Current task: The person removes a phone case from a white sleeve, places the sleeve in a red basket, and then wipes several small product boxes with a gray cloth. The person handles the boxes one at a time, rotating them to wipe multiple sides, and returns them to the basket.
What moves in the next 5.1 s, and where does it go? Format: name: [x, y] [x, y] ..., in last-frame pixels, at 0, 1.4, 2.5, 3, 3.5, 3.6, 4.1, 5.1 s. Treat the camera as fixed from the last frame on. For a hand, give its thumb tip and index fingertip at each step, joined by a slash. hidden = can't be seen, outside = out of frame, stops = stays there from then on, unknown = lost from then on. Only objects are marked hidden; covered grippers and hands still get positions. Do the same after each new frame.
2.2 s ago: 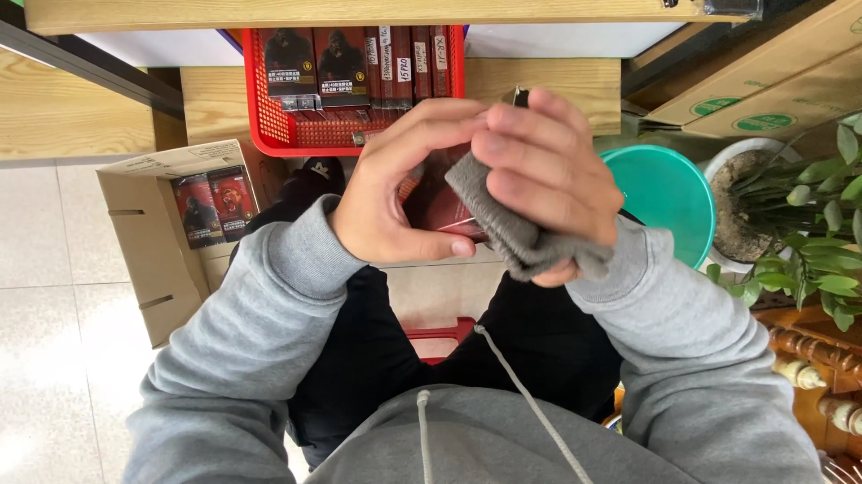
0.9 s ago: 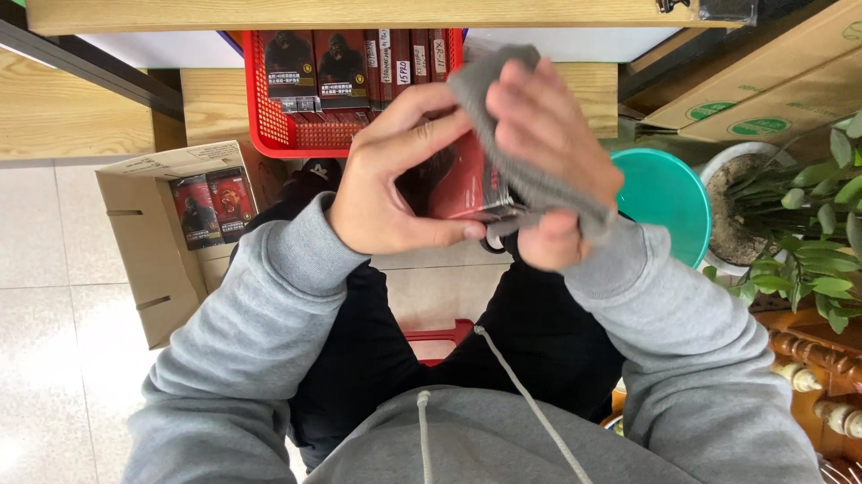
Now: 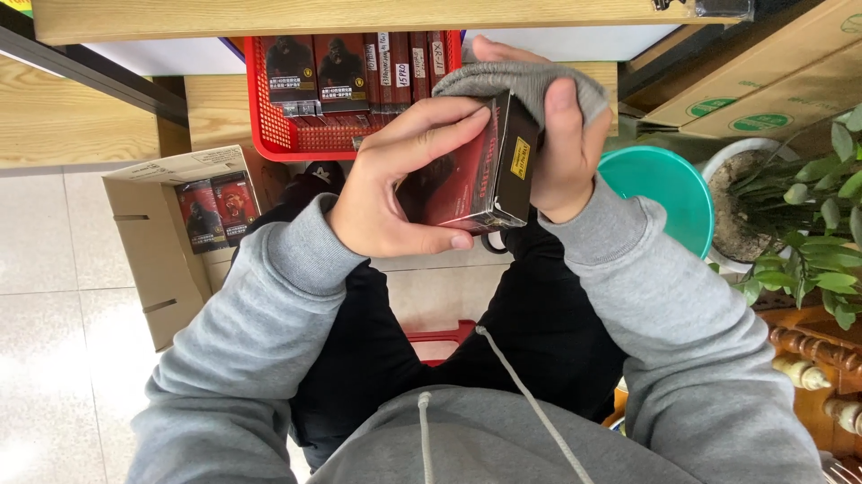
gray cloth: [532, 87] [504, 133] [503, 82] [397, 167] [488, 94] [475, 108] [425, 105] hidden
red and black gorilla box: [471, 164] [407, 79] [421, 149] [388, 115] [430, 167] [393, 136] [423, 209] [208, 161]
left hand: [473, 241]/[481, 118] [448, 116]/[384, 30] [389, 120]/[389, 26] [301, 57]/[379, 36] [368, 75]/[429, 62] [300, 50]/[370, 33] [366, 101]/[406, 62] [152, 123]/[97, 106]
right hand: [561, 86]/[492, 56] [548, 120]/[478, 74] [536, 87]/[513, 60] [385, 259]/[351, 184] [512, 72]/[474, 28] [510, 100]/[472, 52] [408, 200]/[379, 117] unknown

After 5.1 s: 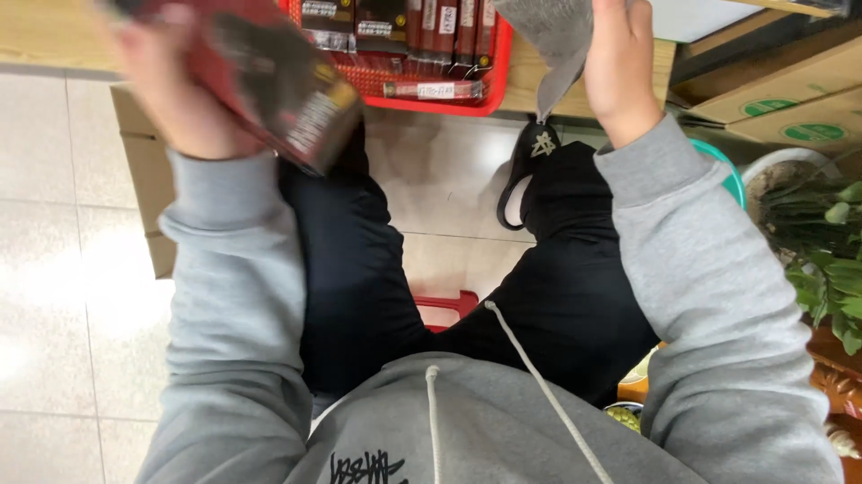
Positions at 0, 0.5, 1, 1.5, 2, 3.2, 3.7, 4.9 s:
gray cloth: hidden hidden [500, 65] [504, 88] [500, 80] [551, 63] [528, 69] [564, 43]
red and black gorilla box: [249, 74] [177, 164] [257, 179] [274, 171] [285, 157] [282, 152] hidden hidden
red and black gorilla box labeled 17 Pro-17 Air: [434, 90] [434, 90] [434, 90] [434, 90] [434, 90] [434, 90] [434, 90] [489, 76]
left hand: [192, 18]/outside [157, 163]/[127, 141] [256, 180]/[240, 162] [264, 159]/[259, 150] [286, 181]/[283, 192] [247, 156]/[241, 145] [505, 44]/[482, 10] [460, 108]/[459, 91]

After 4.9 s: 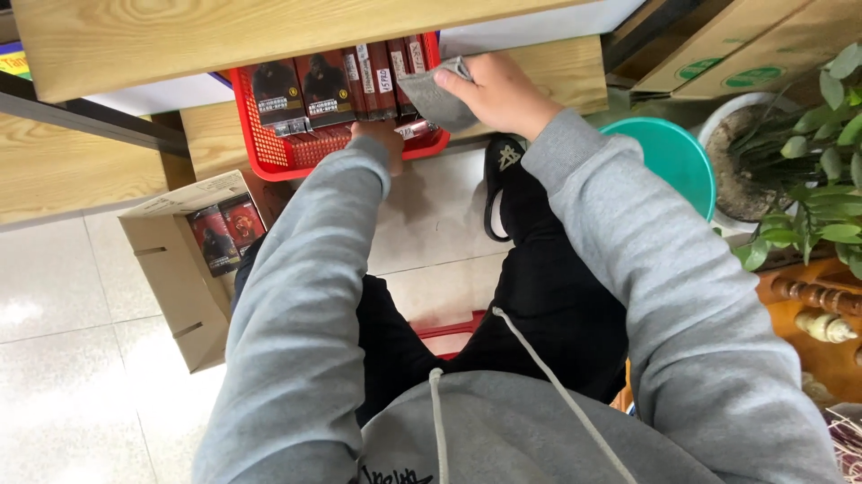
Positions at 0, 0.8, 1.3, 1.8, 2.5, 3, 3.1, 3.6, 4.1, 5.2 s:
gray cloth: [439, 97] [471, 90] [399, 43] [424, 61] [387, 151] [395, 128] [406, 114] [490, 69] [373, 130] [405, 119]
red and black gorilla box labeled 17 Pro-17 Air: [407, 130] [400, 110] [371, 74] [402, 113] [369, 85] [394, 81] [407, 91] [413, 117] [346, 87] [355, 97]
left hand: [392, 161]/[390, 147] [383, 131]/[373, 102] [366, 94]/[373, 32] [389, 103]/[416, 48] [307, 72]/[391, 62] [352, 90]/[401, 64] [372, 95]/[405, 60] [378, 96]/[434, 78] [286, 62]/[344, 45] [304, 64]/[361, 45]
right hand: [435, 75]/[479, 95] [478, 53]/[500, 93] [400, 129]/[391, 77] [412, 139]/[400, 34] [367, 262]/[329, 202] [386, 215]/[353, 151] [395, 198]/[367, 129] [504, 38]/[507, 6] [390, 211]/[354, 147] [452, 167]/[416, 133]

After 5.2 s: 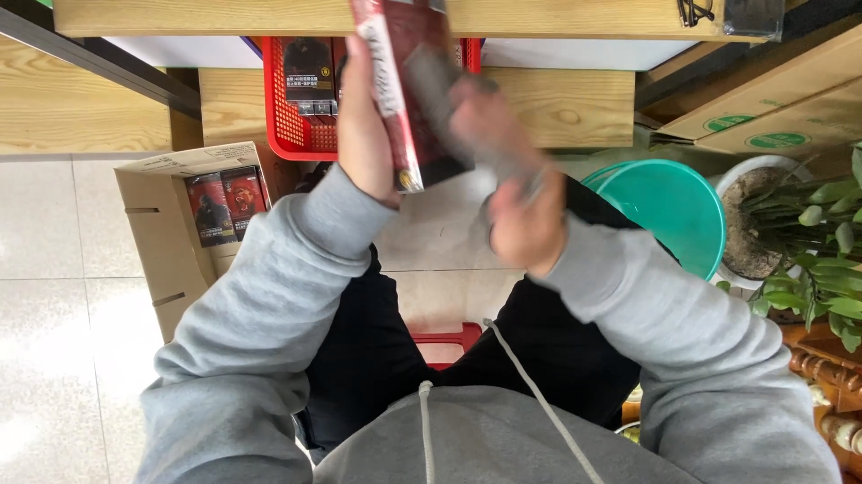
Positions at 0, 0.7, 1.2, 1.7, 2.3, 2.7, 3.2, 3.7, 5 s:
gray cloth: [465, 121] [497, 98] [572, 60] [431, 148] [555, 81] [536, 88] [436, 153] [459, 134] [457, 127]
red and black gorilla box labeled 17 Pro-17 Air: [411, 87] [474, 131] [503, 149] [406, 91] [500, 148] [454, 118] [444, 122] [456, 134] [447, 157]
left hand: [357, 40]/[423, 27] [456, 106]/[496, 58] [491, 126]/[518, 98] [350, 48]/[413, 34] [494, 140]/[510, 89] [443, 96]/[461, 53] [410, 74]/[422, 29] [432, 79]/[442, 36] [437, 93]/[435, 38]
right hand: [514, 184]/[472, 137] [487, 162]/[494, 63] [618, 34]/[575, 18] [422, 243]/[403, 160] [554, 100]/[555, 10] [607, 47]/[534, 25] [453, 248]/[410, 188] [457, 260]/[416, 195] [465, 203]/[431, 142]

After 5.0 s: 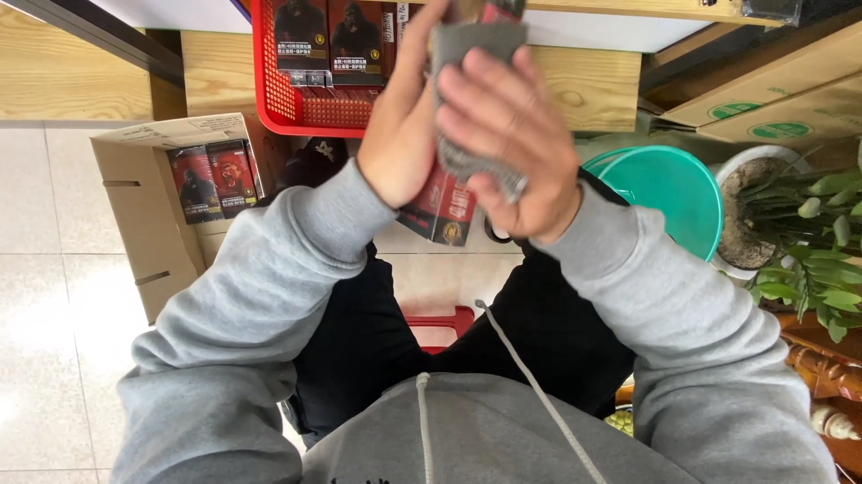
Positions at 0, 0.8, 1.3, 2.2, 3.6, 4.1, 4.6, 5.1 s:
gray cloth: [474, 101] [439, 174] [477, 135] [518, 121] [555, 64] [451, 117] [561, 76] [462, 97]
red and black gorilla box labeled 17 Pro-17 Air: [458, 134] [448, 86] [467, 121] [467, 141] [453, 86] [425, 58] [498, 135] [418, 81]
left hand: [452, 62]/[449, 0] [426, 23]/outside [468, 74]/outside [493, 97]/outside [451, 61]/[438, 23] outside [498, 110]/[527, 75] outside
right hand: [479, 185]/[444, 117] [463, 286]/[411, 211] [487, 202]/[443, 138] [525, 149]/[489, 84] [627, 1]/outside [422, 230]/[386, 140] [572, 67]/outside [514, 194]/[462, 114]

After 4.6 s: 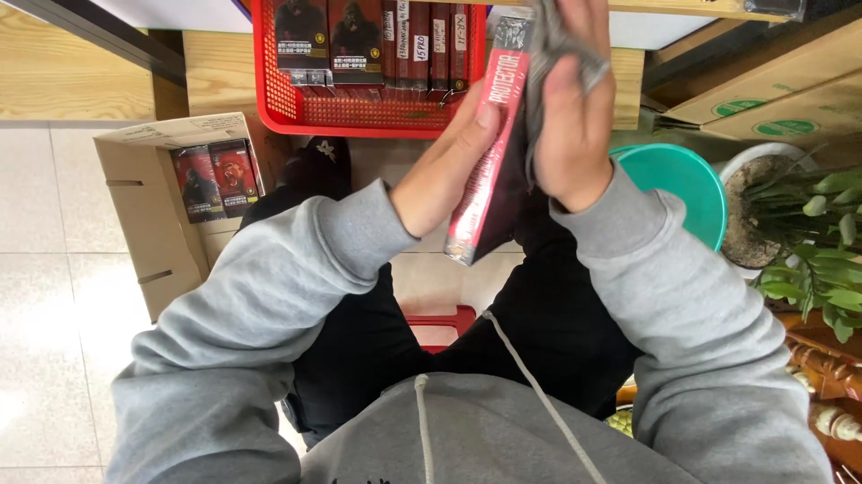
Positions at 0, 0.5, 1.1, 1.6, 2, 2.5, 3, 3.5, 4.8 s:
gray cloth: [555, 74] [454, 96] [499, 87] [564, 76] [423, 139] [503, 105] [576, 44] [419, 186] [571, 81]
red and black gorilla box labeled 17 Pro-17 Air: [493, 134] [411, 80] [466, 129] [478, 130] [393, 74] [474, 152] [515, 154] [427, 104] [475, 130]
left hand: [491, 109]/[522, 74] outside [450, 76]/[517, 64] [467, 84]/[501, 78] [319, 6]/[382, 6] [459, 110]/[499, 50] [504, 144]/[518, 68] [392, 35]/[427, 24] [463, 83]/[460, 42]
right hand: [565, 65]/outside [507, 193]/[455, 113] [485, 150]/[483, 44] [632, 9]/[573, 0] [429, 256]/[392, 173] [497, 179]/[499, 64] [662, 11]/[609, 46] [444, 289]/[386, 215] [635, 19]/[604, 15]

